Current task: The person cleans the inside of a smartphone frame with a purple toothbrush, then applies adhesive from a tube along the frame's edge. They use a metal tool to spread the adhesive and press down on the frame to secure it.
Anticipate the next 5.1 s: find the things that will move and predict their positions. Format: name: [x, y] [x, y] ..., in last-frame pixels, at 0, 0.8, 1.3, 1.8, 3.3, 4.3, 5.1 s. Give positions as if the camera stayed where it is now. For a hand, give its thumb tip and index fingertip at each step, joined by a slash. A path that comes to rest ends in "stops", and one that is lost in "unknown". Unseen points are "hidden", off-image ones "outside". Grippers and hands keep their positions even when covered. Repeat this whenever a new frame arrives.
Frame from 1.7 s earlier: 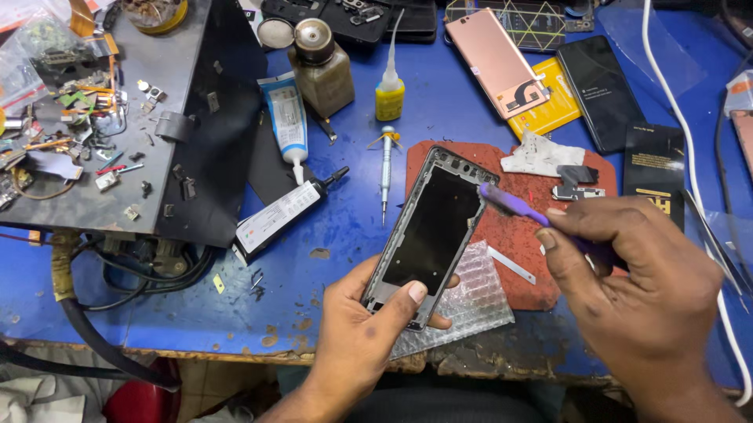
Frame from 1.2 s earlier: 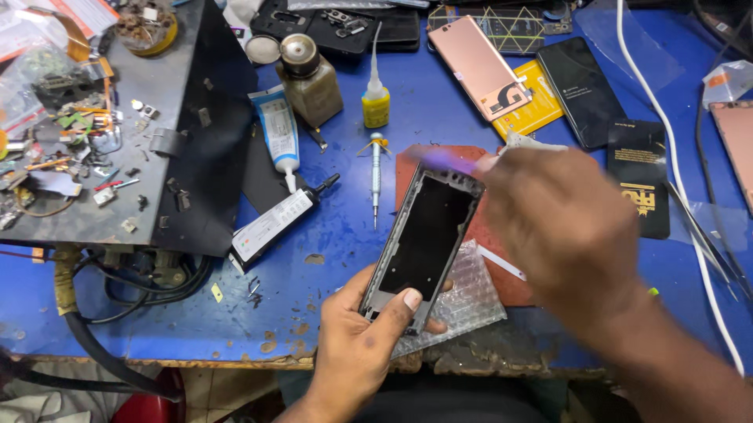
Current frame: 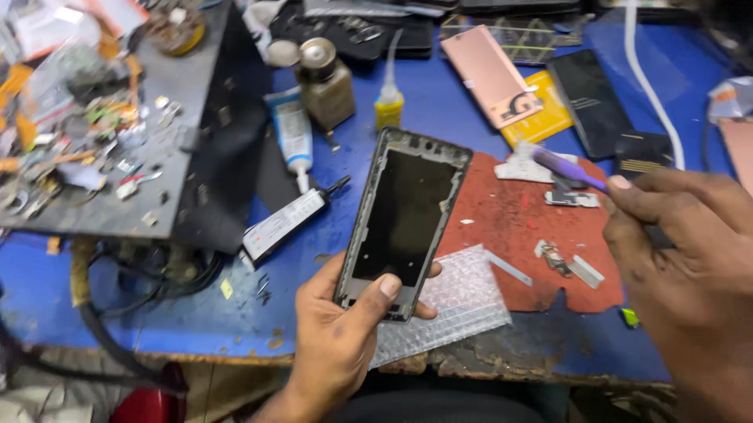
smartphone frame: [404, 223] [392, 229] [386, 218] [388, 224] [484, 288] [445, 299] [452, 293]
purple toothbrush: [594, 182] [557, 179] [438, 336] [674, 239] [686, 225] stops
bubble wrap sheet: [453, 300] [453, 300] [453, 300] [453, 300] [400, 298] [442, 290] [442, 290]
left hand: [391, 279]/[405, 247] [378, 276]/[397, 249] [369, 269]/[379, 250] [371, 267]/[383, 243] [383, 332]/[350, 242] [318, 301]/[306, 254] [305, 220]/[295, 170]
right hand: [605, 194]/[617, 187] [560, 186]/[576, 182] [467, 347]/[465, 329] [679, 264]/[682, 265] [538, 268]/[510, 250] [472, 343]/[454, 256] [593, 263]/[594, 260]

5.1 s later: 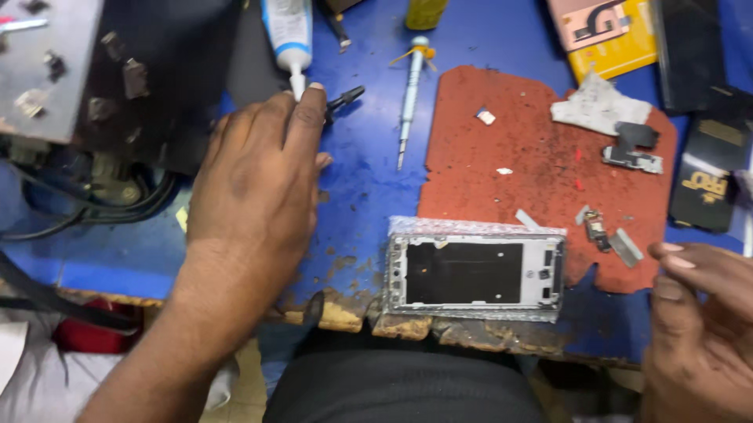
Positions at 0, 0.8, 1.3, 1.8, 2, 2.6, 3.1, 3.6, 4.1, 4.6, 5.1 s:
black and white adhesive tube: hidden [323, 169] [310, 169] [308, 163] [277, 187] [508, 240] [519, 277] [559, 258] [517, 264] [503, 269] [504, 271]
black tube cap: [348, 98] [328, 171] [388, 186] [404, 168] [303, 215] [368, 241] [392, 262] [279, 214] [296, 242] hidden hidden
left hand: [316, 161]/[315, 86] [345, 186]/[317, 95] [313, 203]/[366, 142] [303, 203]/[337, 137] [282, 204]/[236, 174] [394, 290]/[373, 238] [399, 279]/[372, 265] [240, 217]/[263, 207] [287, 259]/[294, 237] [377, 337]/[348, 239] [392, 340]/[377, 231]
right hand: [661, 285]/[667, 284] [635, 271]/[651, 243] [639, 113]/[654, 75] outside [729, 25]/[702, 14] [572, 244]/[570, 223] [537, 303]/[538, 245] [577, 277]/[597, 248] [517, 272]/[545, 254] [498, 279]/[532, 261] [496, 281]/[531, 264]

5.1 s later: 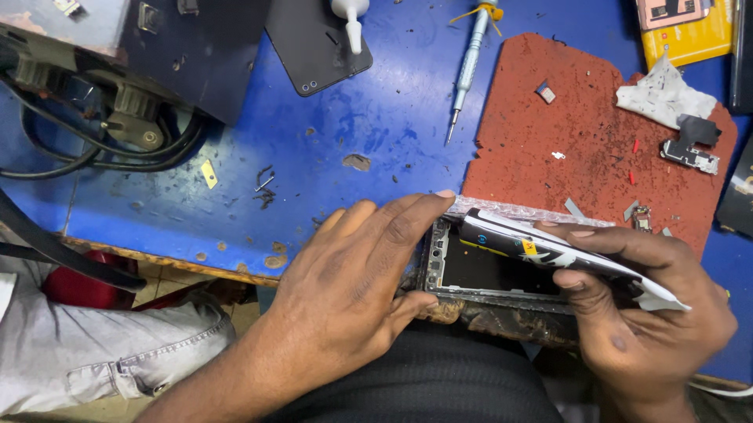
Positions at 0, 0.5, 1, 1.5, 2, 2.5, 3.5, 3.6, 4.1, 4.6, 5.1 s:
black and white adhesive tube: [553, 250] [551, 258] [550, 262] [549, 266] [556, 250] [555, 251] [556, 252] [557, 253] [576, 256] [597, 259] [636, 262]
right hand: [555, 260]/[591, 246] [555, 270]/[592, 252] [552, 278]/[590, 253] [549, 281]/[587, 256] [551, 260]/[590, 242] [551, 260]/[589, 244] [557, 255]/[593, 239] [563, 256]/[597, 239] [577, 254]/[612, 247] [603, 256]/[633, 247] [649, 254]/[680, 247]

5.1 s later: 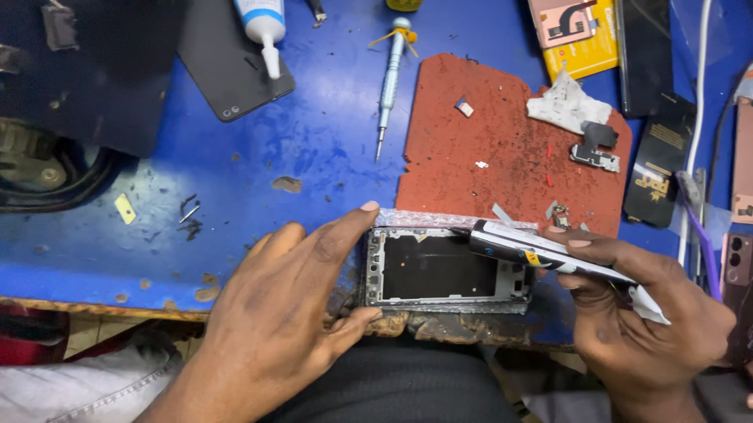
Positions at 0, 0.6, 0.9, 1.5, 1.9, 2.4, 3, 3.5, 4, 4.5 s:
black and white adhesive tube: [553, 260] [604, 264] [629, 265] [650, 274] [649, 306] [505, 259] [495, 256] [506, 256] [535, 257] [560, 259]
right hand: [562, 251]/[586, 243] [628, 265]/[647, 245] [653, 265]/[668, 247] [669, 280]/[697, 259] [664, 317]/[677, 296] [519, 262]/[532, 242] [520, 253]/[520, 238] [540, 249]/[537, 236] [555, 249]/[564, 236] [596, 247]/[592, 241]

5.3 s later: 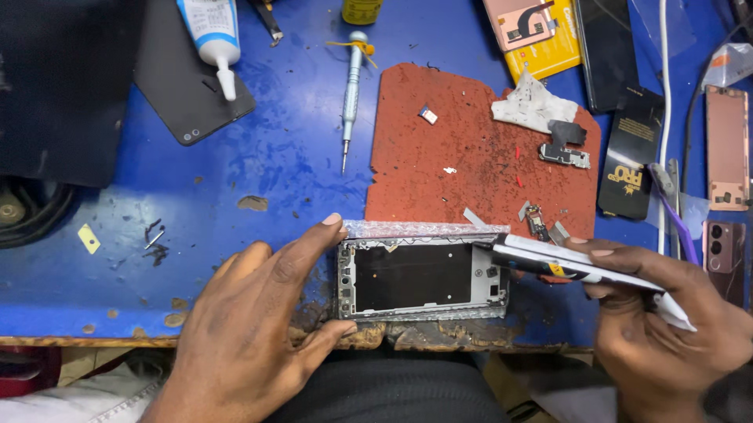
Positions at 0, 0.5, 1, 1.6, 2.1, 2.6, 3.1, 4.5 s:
black and white adhesive tube: [579, 268] [598, 265] [611, 264] [481, 326] [453, 330] [477, 329] [501, 334] [561, 345]
left hand: [344, 335]/[327, 221] [340, 334]/[318, 218] [337, 331]/[316, 218] [322, 335]/[316, 220] [323, 338]/[308, 222] [326, 337]/[311, 223] [328, 336]/[315, 221] [337, 325]/[320, 214]
right hand: [618, 260]/[613, 254] [626, 259]/[637, 258] [632, 257]/[650, 255] [487, 342]/[491, 312] [458, 342]/[463, 318] [494, 366]/[483, 325] [515, 370]/[510, 328] [567, 362]/[579, 331]

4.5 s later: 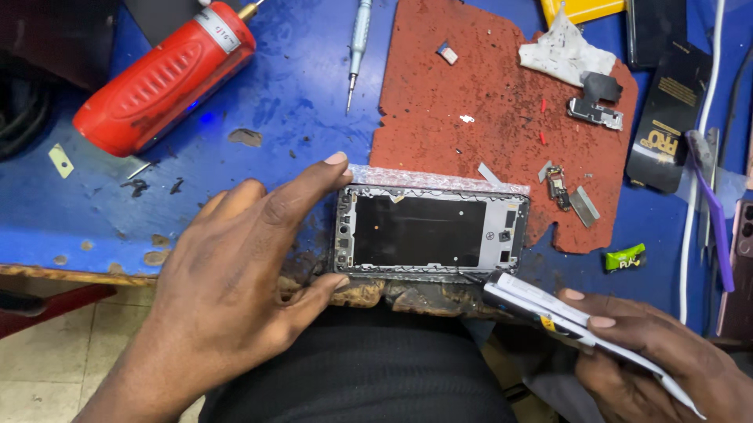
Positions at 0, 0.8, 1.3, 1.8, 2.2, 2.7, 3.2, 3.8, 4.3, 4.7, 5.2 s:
black and white adhesive tube: [576, 325] [603, 330] [612, 333] [588, 312] [456, 301] [454, 302] [453, 305] [455, 309] [491, 301] [516, 308] [566, 316]
left hand: [338, 284]/[326, 154] [331, 283]/[323, 154] [331, 284]/[323, 152] [326, 295]/[329, 173] [328, 297]/[328, 168] [329, 294]/[325, 164] [328, 293]/[325, 165] [328, 295]/[325, 166] [330, 290]/[322, 166] stops
right hand: [580, 344]/[599, 312] [608, 345]/[623, 319] [614, 350]/[633, 325] [596, 303]/[566, 298] [468, 303]/[489, 282] [467, 298]/[486, 277] [461, 305]/[486, 283] [463, 304]/[478, 283] [501, 336]/[497, 295] [525, 320]/[539, 292] [575, 326]/[584, 292]

